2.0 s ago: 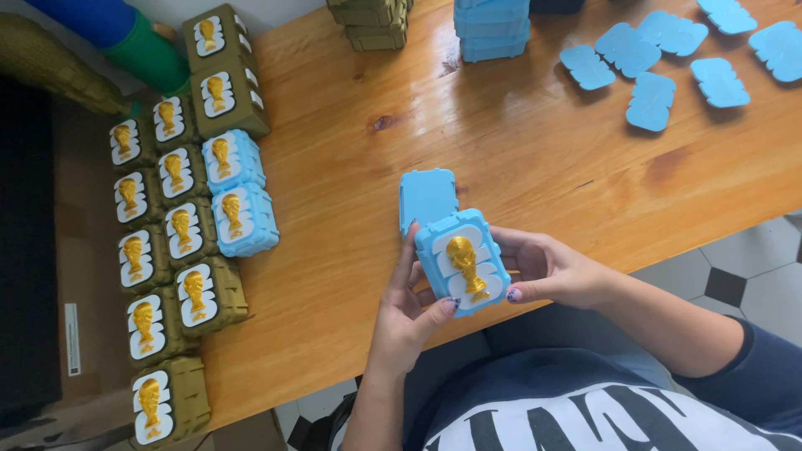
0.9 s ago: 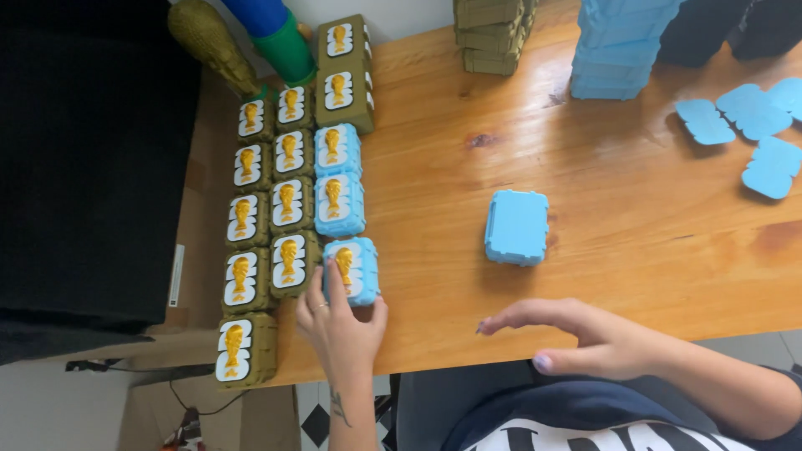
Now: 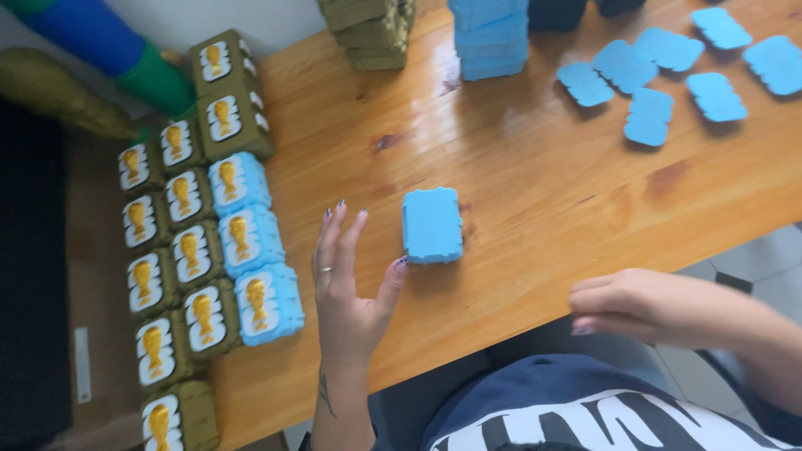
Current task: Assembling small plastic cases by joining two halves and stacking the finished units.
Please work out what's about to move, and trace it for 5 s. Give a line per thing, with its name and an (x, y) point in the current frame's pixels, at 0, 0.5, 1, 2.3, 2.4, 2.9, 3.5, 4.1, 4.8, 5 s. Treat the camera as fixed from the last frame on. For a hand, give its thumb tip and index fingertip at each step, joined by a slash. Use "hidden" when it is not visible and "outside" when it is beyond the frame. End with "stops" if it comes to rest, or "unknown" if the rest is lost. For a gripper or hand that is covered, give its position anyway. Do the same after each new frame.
light blue plastic case: (432, 225) (447, 231) (485, 246) (487, 229) (487, 229) (487, 229) (472, 230) (465, 227) stops
blue plate with gold trophy emblem: (648, 116) (648, 116) (642, 118) (524, 260) (514, 268) (461, 256) (474, 258) stops
left hand: (403, 267)/(361, 218) (465, 267)/(427, 192) (511, 292)/(456, 200) (527, 322)/(480, 229) (520, 315)/(475, 232) (473, 298)/(433, 223) (479, 297)/(452, 228) (478, 297)/(451, 227) (473, 297)/(452, 228) (478, 297)/(450, 222)
right hand: (588, 334)/(609, 329) (699, 191)/(720, 128) (633, 160)/(647, 107) (562, 322)/(511, 213) (551, 332)/(502, 221) (529, 327)/(516, 173) (497, 306)/(485, 213) stops

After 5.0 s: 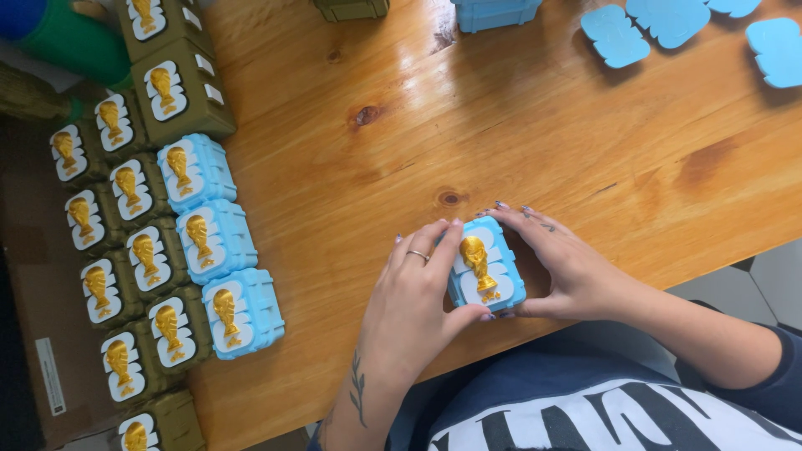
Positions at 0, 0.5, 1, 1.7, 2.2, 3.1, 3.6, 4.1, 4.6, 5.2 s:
light blue plastic case: (485, 266) (486, 270) (484, 297) (480, 295) (480, 294) (480, 296) (478, 288) (480, 282) (355, 385) outside
blue plate with gold trophy emblem: (481, 268) (484, 269) (486, 282) (476, 274) (477, 276) (476, 278) (475, 271) (479, 267) (365, 343) (201, 418)
left hand: (491, 318)/(457, 226) (504, 300)/(471, 234) (484, 314)/(429, 231) (473, 300)/(429, 225) (464, 292)/(432, 229) (447, 266)/(437, 227) (466, 282)/(432, 219) (445, 270)/(431, 216) (408, 363)/(315, 332) (253, 411)/(171, 435)
right hand: (509, 314)/(496, 209) (508, 312)/(496, 210) (515, 318)/(497, 221) (516, 304)/(484, 224) (515, 307)/(483, 227) (517, 306)/(478, 226) (502, 274)/(478, 230) (514, 259)/(484, 222) (433, 330)/(405, 285) (419, 348)/(388, 312)

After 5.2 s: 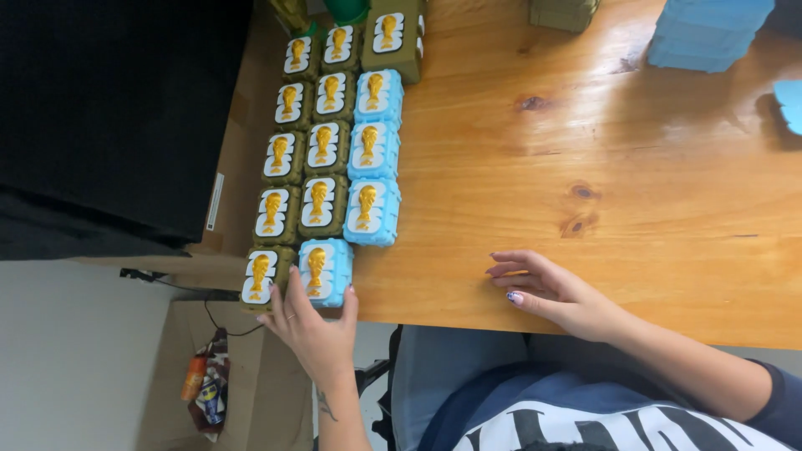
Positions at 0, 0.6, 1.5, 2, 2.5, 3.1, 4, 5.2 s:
light blue plastic case: (325, 272) (319, 269) (370, 275) hidden hidden hidden (367, 273) (367, 273)
blue plate with gold trophy emblem: (317, 271) (310, 268) (363, 273) hidden hidden hidden hidden (358, 271)
light blue plastic case: hidden hidden hidden outside outside outside (697, 170) (721, 242)
light blue plastic case: hidden hidden hidden outside outside outside (673, 228) hidden
blue plate with gold trophy emblem: (789, 105) (789, 105) (789, 105) (789, 105) (789, 105) (789, 105) (789, 105) outside
left hand: (350, 289)/(296, 269) (345, 289)/(289, 270) (396, 288)/(341, 264) unknown
right hand: (516, 295)/(495, 260) (521, 296)/(500, 259) (524, 289)/(502, 254) (796, 187)/(784, 147) outside (742, 11)/outside (684, 235)/(670, 188) outside

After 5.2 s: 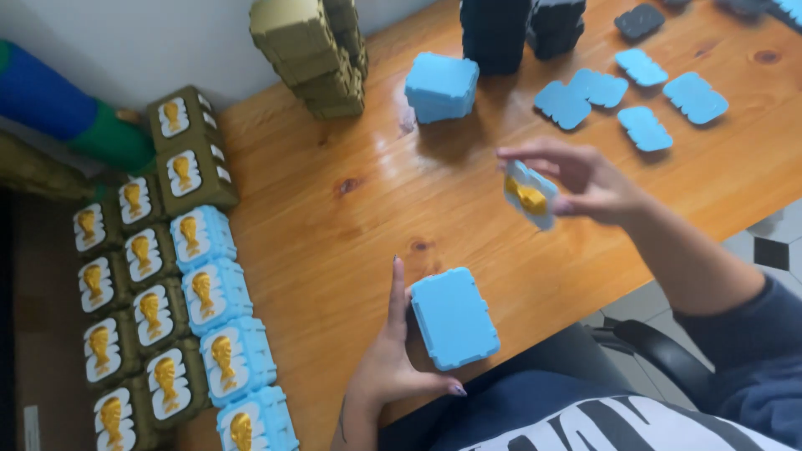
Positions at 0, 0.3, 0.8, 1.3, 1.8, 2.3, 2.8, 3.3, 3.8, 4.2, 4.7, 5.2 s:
light blue plastic case: (452, 317) (452, 317) (452, 317) (452, 317) (452, 317) (449, 288) (445, 284) (444, 279) (448, 289) (432, 331) (405, 348) (395, 339)
blue plate with gold trophy emblem: (530, 194) (522, 276) (522, 287) (521, 280) (455, 314) (449, 300) (446, 297) (445, 291) (451, 298) (444, 338) (422, 349) (407, 341)
left hand: (463, 398)/(390, 262) (478, 356)/(395, 259) (501, 358)/(521, 273) (538, 351)/(506, 260) (476, 375)/(437, 273) (474, 363)/(436, 277) (472, 361)/(435, 274) (470, 344)/(437, 273) (471, 331)/(450, 280) (446, 384)/(395, 286) (439, 394)/(363, 294) (409, 386)/(372, 302)
right hand: (553, 209)/(508, 152) (587, 293)/(490, 223) (567, 231)/(494, 255) (575, 299)/(476, 249) (525, 377)/(465, 240) (495, 362)/(451, 264) (493, 359)/(449, 261) (493, 358)/(449, 261) (493, 355)/(451, 259) (483, 380)/(436, 275) (458, 371)/(408, 261) (443, 365)/(396, 259)

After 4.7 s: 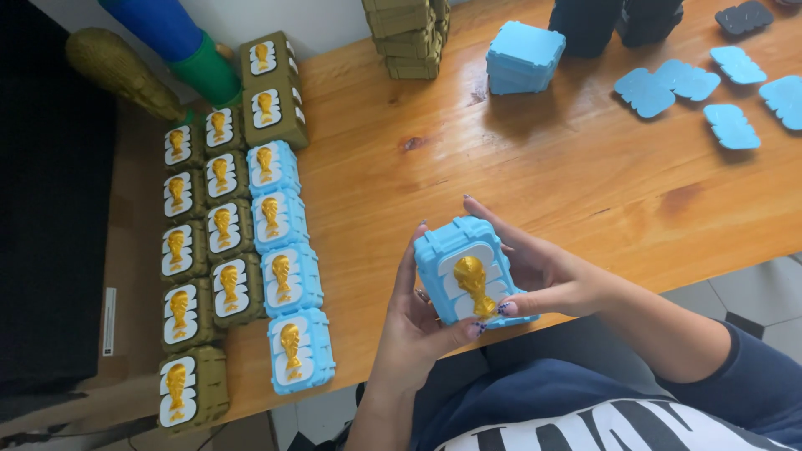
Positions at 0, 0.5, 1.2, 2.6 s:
light blue plastic case: (465, 272) (454, 266) (423, 260) (295, 132)
blue plate with gold trophy emblem: (474, 284) (459, 276) (428, 263) (286, 126)
left hand: (482, 328)/(423, 228) (454, 317)/(428, 240) (426, 289)/(378, 221) (476, 346)/(433, 240)
right hand: (506, 311)/(472, 206) (493, 301)/(461, 201) (468, 322)/(420, 184) (674, 117)/(712, 87)

